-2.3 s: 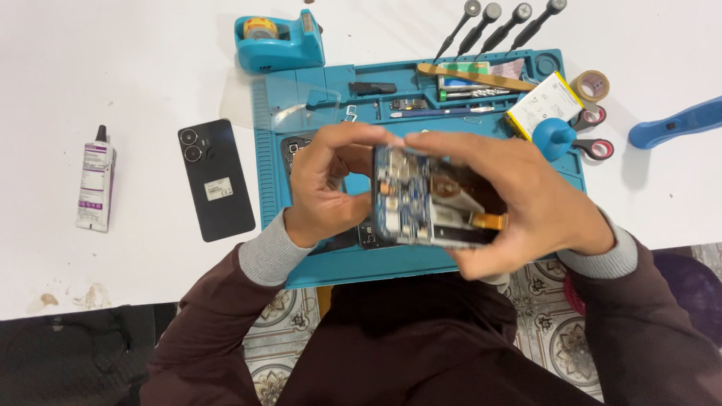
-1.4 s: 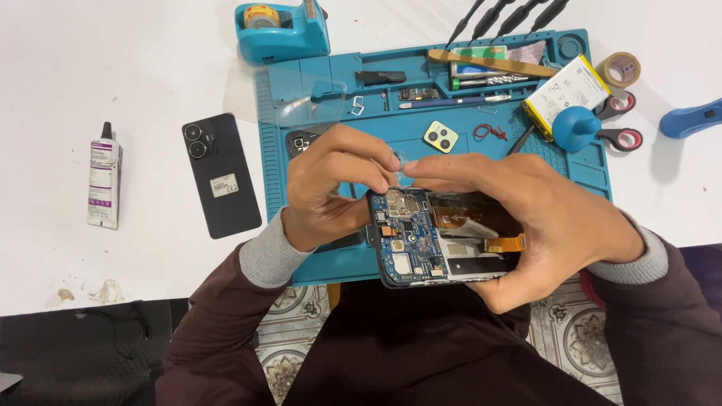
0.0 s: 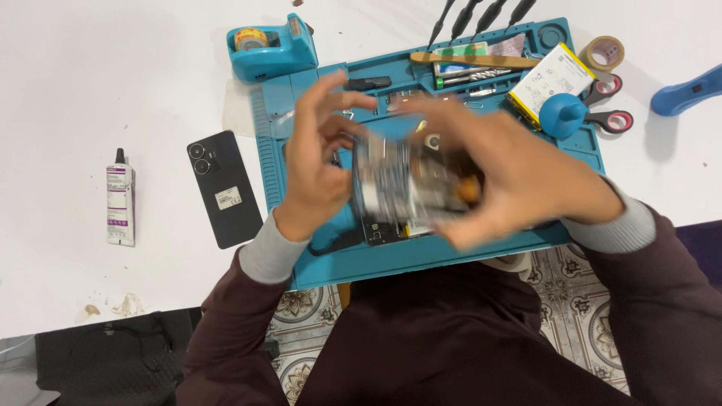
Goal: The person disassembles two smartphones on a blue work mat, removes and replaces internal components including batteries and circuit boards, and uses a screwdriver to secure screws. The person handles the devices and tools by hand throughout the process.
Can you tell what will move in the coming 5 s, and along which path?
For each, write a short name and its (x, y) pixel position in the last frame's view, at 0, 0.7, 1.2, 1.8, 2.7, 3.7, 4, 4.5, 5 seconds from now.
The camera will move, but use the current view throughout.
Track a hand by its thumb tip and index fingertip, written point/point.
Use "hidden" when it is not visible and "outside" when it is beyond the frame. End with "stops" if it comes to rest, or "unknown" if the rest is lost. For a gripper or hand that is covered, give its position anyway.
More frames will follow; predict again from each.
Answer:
opened smartphone with blue circuit board: (415, 180) (251, 79) (230, 82) (358, 163) (357, 167) (361, 169) (363, 166) (359, 159) (358, 168)
left hand: (382, 188)/(353, 111) (235, 83)/(238, 41) (203, 90)/(233, 35) (276, 135)/(370, 95) (281, 141)/(377, 100) (297, 141)/(378, 105) (301, 138)/(381, 105) (302, 146)/(372, 102) (298, 156)/(377, 111)
right hand: (443, 227)/(401, 111) (410, 149)/(409, 128) (429, 126)/(440, 112) (374, 217)/(365, 167) (371, 208)/(360, 188) (366, 201)/(357, 159) (369, 196)/(352, 158) (371, 192)/(347, 160) (368, 200)/(354, 167)

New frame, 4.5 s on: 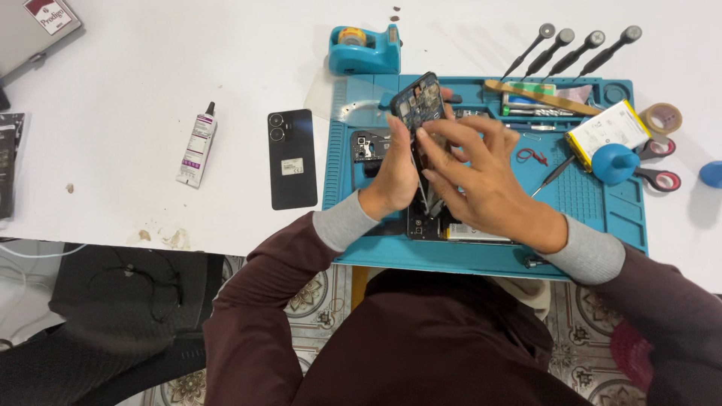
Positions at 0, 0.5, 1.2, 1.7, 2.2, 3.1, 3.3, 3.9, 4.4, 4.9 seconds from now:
opened smartphone with blue circuit board: (426, 144) (425, 151) (429, 156) (427, 158) (400, 137) (214, 67) (244, 67) (360, 109) (374, 121) (375, 122)
white battery with yellow edges: (607, 132) (607, 132) (607, 132) (607, 132) (607, 132) (607, 132) (607, 132) (607, 132) (589, 148) (609, 153)
left hand: (385, 119)/(449, 100) (381, 126)/(452, 108) (385, 132)/(453, 109) (390, 109)/(462, 119) (351, 93)/(423, 81) (203, 39)/(179, 6) (242, 68)/(221, 12) (363, 100)/(374, 52) (361, 111)/(402, 60) (359, 91)/(402, 67)
right hand: (428, 177)/(419, 141) (424, 183)/(424, 148) (427, 183)/(423, 155) (439, 175)/(428, 150) (434, 195)/(439, 126) (483, 165)/(487, 137) (528, 191)/(529, 160) (624, 185)/(651, 133) (555, 169)/(607, 112) (611, 148)/(614, 101)

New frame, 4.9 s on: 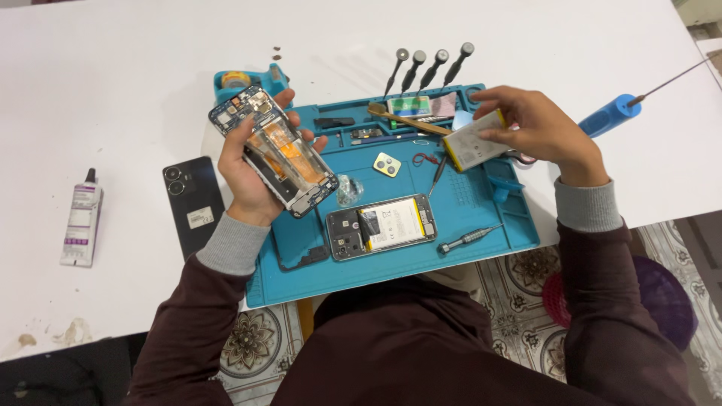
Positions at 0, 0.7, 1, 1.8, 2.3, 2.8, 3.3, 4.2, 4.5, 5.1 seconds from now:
opened smartphone with blue circuit board: (273, 149) (297, 166) (288, 165) (292, 166) (300, 164) (304, 170) (309, 171) (309, 169) (308, 169) (290, 132)
white battery with yellow edges: (478, 139) (343, 146) (319, 162) (313, 173) (321, 173) (323, 181) (331, 184) (326, 183) (331, 181) (303, 140)
left hand: (248, 122)/(287, 94) (243, 145)/(297, 114) (256, 152)/(289, 122) (297, 167)/(294, 121) (299, 183)/(295, 119) (305, 191)/(303, 124) (310, 196)/(308, 131) (307, 193)/(308, 123) (305, 185)/(307, 121) (301, 134)/(301, 100)
right hand: (479, 135)/(471, 97) (346, 149)/(361, 141) (316, 170)/(314, 136) (302, 209)/(307, 133) (335, 209)/(306, 157) (336, 220)/(322, 175) (335, 219)/(320, 173) (327, 217)/(305, 154) (330, 199)/(310, 144) (338, 137)/(338, 158)

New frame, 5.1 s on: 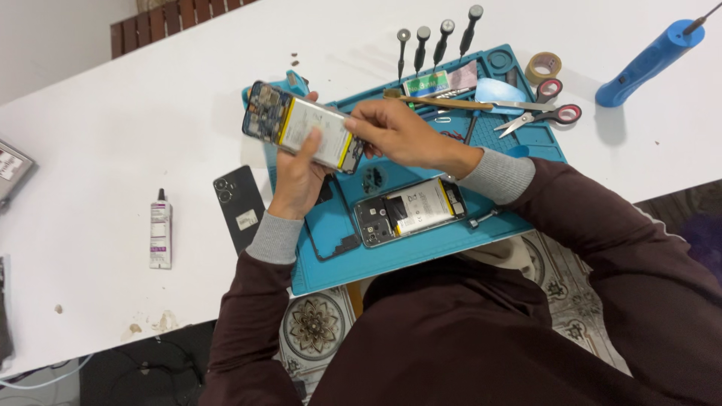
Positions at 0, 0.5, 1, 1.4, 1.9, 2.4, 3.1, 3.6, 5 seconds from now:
opened smartphone with blue circuit board: (305, 127) (194, 135) (162, 146) (224, 130) (303, 136) (293, 136) (307, 105) (311, 91) (344, 125)
white battery with yellow edges: (315, 133) (207, 135) (177, 145) (234, 135) (312, 149) (306, 147) (319, 103) (325, 86) (356, 121)
black plastic phone midframe: (328, 212) (328, 212) (328, 214) (302, 143) (303, 133) (295, 136) (309, 104) (312, 91) (345, 125)
left hand: (314, 127)/(312, 95) (198, 117)/(172, 79) (82, 167)/(134, 100) (148, 125)/(206, 79) (249, 124)/(310, 94) (274, 118)/(296, 96) (247, 114)/(293, 96) (255, 111)/(290, 93) (269, 116)/(309, 115)
right hand: (348, 125)/(353, 144) (359, 172)/(356, 154) (372, 257)/(363, 241) (348, 208)/(335, 186) (354, 178)/(338, 162) (352, 180)/(326, 158) (362, 126)/(338, 110) (370, 76)/(372, 49) (378, 64)/(389, 105)

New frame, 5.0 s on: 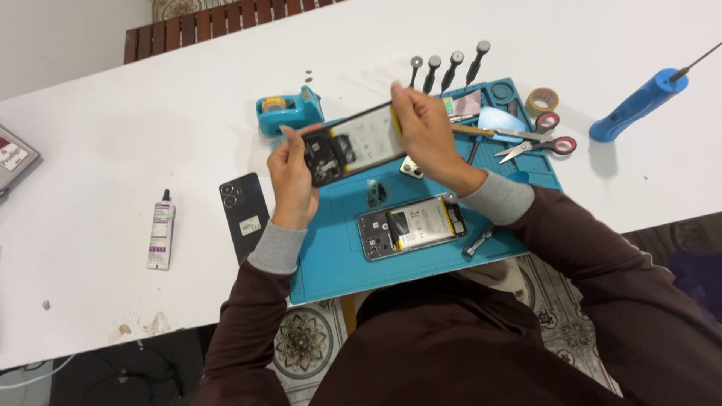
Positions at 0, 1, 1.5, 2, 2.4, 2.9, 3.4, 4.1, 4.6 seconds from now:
opened smartphone with blue circuit board: (357, 142) (348, 143) (352, 125) (358, 149) (346, 148) (345, 157) (353, 153) (301, 202) (281, 249)
white battery with yellow edges: (368, 139) (356, 140) (362, 121) (357, 138) (341, 136) (339, 146) (346, 142) (285, 202) (276, 260)
black plastic phone midframe: (357, 142) (348, 143) (352, 125) (358, 149) (346, 148) (345, 157) (353, 153) (301, 202) (281, 249)
backless smartphone with black inner cover: (412, 227) (412, 227) (412, 227) (412, 227) (412, 227) (412, 227) (412, 227) (412, 227) (420, 210)
left hand: (286, 128)/(323, 130) (287, 124)/(315, 144) (335, 143)/(306, 114) (327, 144)/(363, 149) (317, 143)/(350, 134) (301, 130)/(342, 134) (306, 126)/(339, 133) (274, 190)/(270, 168) (272, 271)/(255, 267)
right hand: (393, 88)/(400, 126) (388, 101)/(372, 139) (370, 133)/(378, 106) (376, 107)/(368, 117) (369, 123)/(359, 148) (364, 132)/(352, 154) (367, 123)/(351, 144) (389, 178)/(382, 143) (426, 241)/(431, 184)

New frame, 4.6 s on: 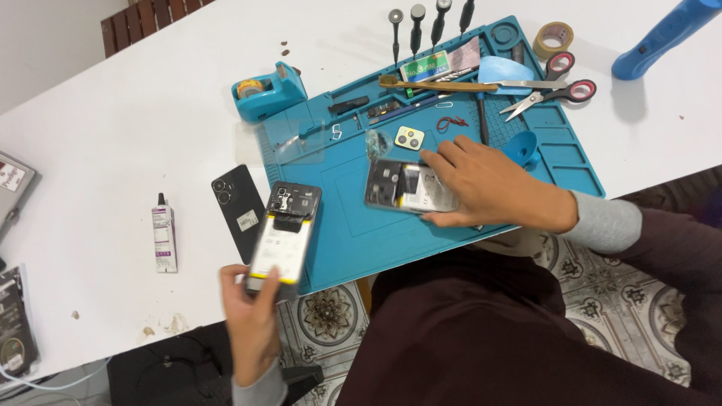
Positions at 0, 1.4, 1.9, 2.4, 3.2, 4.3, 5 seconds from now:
opened smartphone with blue circuit board: (283, 239) (346, 204) (349, 211) stops
white battery with yellow edges: (280, 250) (351, 209) (352, 221) stops
black plastic phone midframe: (283, 239) (346, 201) (349, 209) stops
backless smartphone with black inner cover: (420, 187) (399, 190) stops
silver precision screwdriver: hidden (492, 199) (467, 147) (387, 116) (393, 111) (379, 112) (383, 122)
left hand: (274, 267)/(257, 264) (444, 232)/(377, 183) (422, 241)/(364, 192) (394, 190)/(366, 115) (328, 133)/(318, 105) (311, 126)/(304, 101) (401, 209)/(386, 141)
right hand: (430, 220)/(429, 157) (514, 212)/(485, 199) (467, 152)/(464, 115) (387, 114)/(385, 97) (397, 104)/(400, 92) (382, 129)/(370, 114) (399, 127)/(395, 120)

